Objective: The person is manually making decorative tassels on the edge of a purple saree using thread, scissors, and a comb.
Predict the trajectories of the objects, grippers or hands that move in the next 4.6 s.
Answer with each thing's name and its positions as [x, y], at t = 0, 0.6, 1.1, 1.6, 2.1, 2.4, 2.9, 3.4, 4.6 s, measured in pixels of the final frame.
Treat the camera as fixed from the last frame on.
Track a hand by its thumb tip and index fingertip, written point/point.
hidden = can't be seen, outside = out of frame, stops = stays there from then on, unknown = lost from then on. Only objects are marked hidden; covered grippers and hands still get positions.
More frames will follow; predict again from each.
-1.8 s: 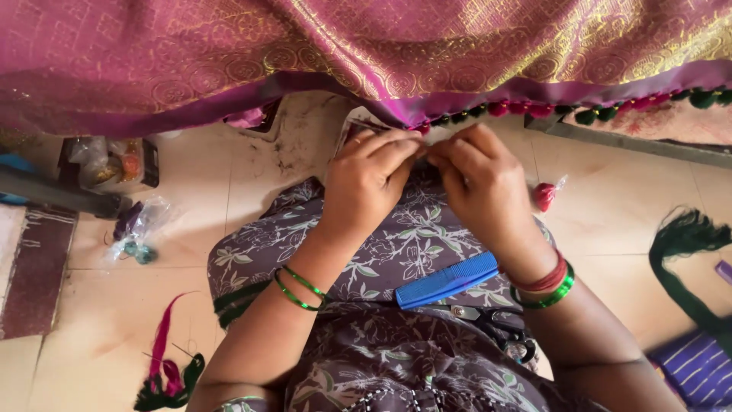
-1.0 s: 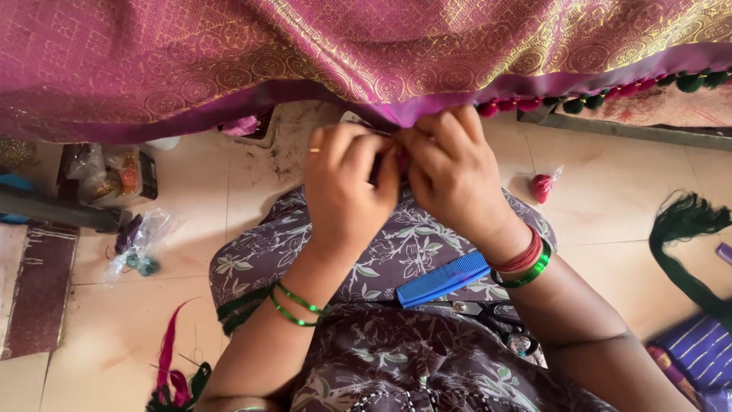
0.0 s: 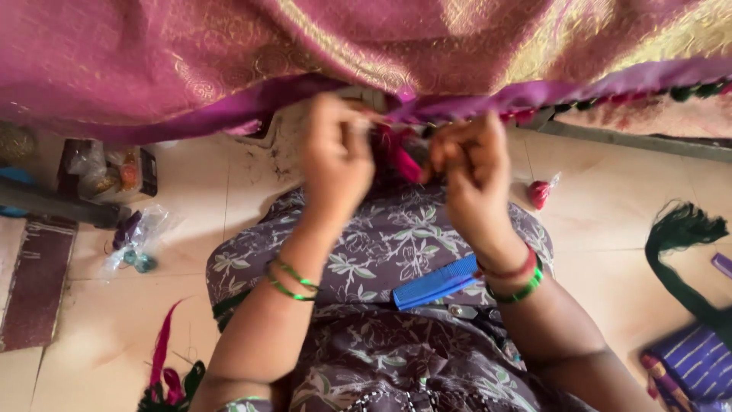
black-handled metal scissors: [463, 311] [463, 311] [493, 329] [530, 267] [461, 224] [452, 221] [442, 203] [442, 228] [493, 185]
magenta silk thread bundle: [400, 158] [387, 157] [385, 140] [401, 179] [397, 171] [396, 172] [401, 147] [392, 169] [387, 137]
purple and gold saree: [366, 48] [370, 40] [378, 44] [380, 55] [370, 65] [361, 64] [357, 61] [354, 65] [369, 53]
left hand: [363, 119]/[358, 126] [374, 138]/[370, 140] [392, 143]/[386, 147] [399, 144]/[395, 147] [387, 144]/[383, 145] [383, 139]/[383, 141] [392, 142]/[388, 146] [375, 132]/[375, 136] [290, 94]/[290, 100]
right hand: [449, 141]/[453, 137] [459, 292]/[453, 275] [543, 360]/[530, 338] [499, 298]/[512, 284] [439, 257]/[478, 255] [434, 254]/[472, 253] [428, 239]/[465, 243] [449, 269]/[456, 261] [521, 232]/[514, 208]

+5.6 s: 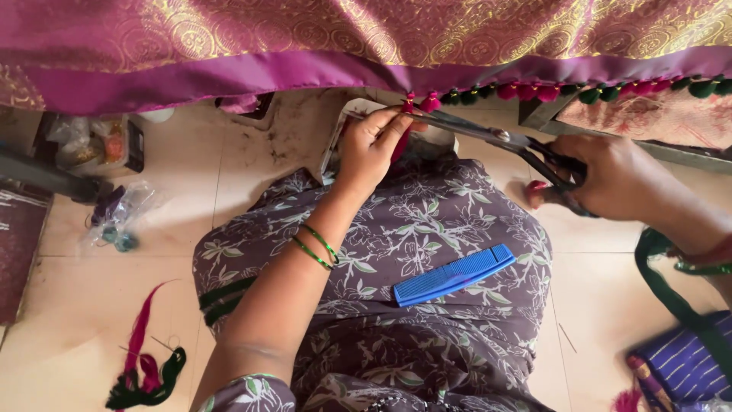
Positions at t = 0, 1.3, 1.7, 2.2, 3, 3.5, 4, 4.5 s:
black-handled metal scissors: [503, 138] [444, 270] [456, 293] stops
magenta silk thread bundle: [400, 142] [375, 162] [428, 201] [405, 201] [445, 198] [471, 197] [459, 191] [417, 189]
purple and gold saree: [372, 40] [372, 40] [372, 40] [372, 40] [372, 40] [372, 40] [415, 64] [408, 72]
left hand: [408, 118]/[416, 114] [378, 151]/[388, 151] [421, 166]/[437, 169] [406, 181]/[422, 186] [408, 194]/[416, 157] [392, 164]/[390, 131] [427, 126]/[448, 136] [428, 161]/[431, 157]
right hand: [539, 194]/[553, 156] [497, 295]/[488, 274] [420, 243]/[418, 223] [418, 187]/[396, 188] [400, 196]/[400, 189] [478, 173]/[479, 170] [459, 175]/[461, 177] [446, 171]/[439, 171]

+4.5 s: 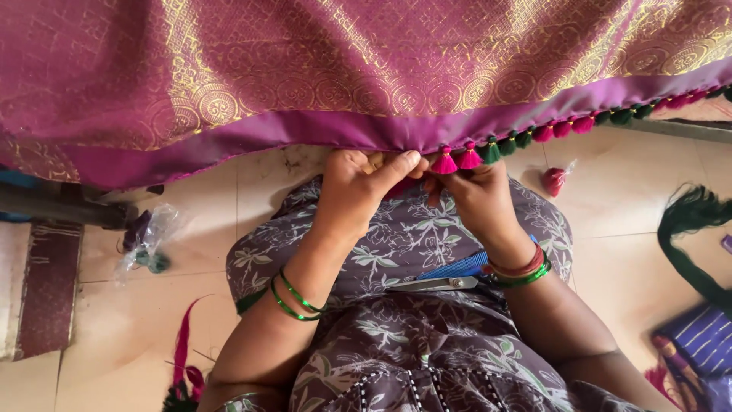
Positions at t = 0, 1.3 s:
left hand: [411, 158]/[415, 153] [407, 157]/[420, 179]
right hand: [436, 165]/[429, 165] [420, 169]/[415, 174]

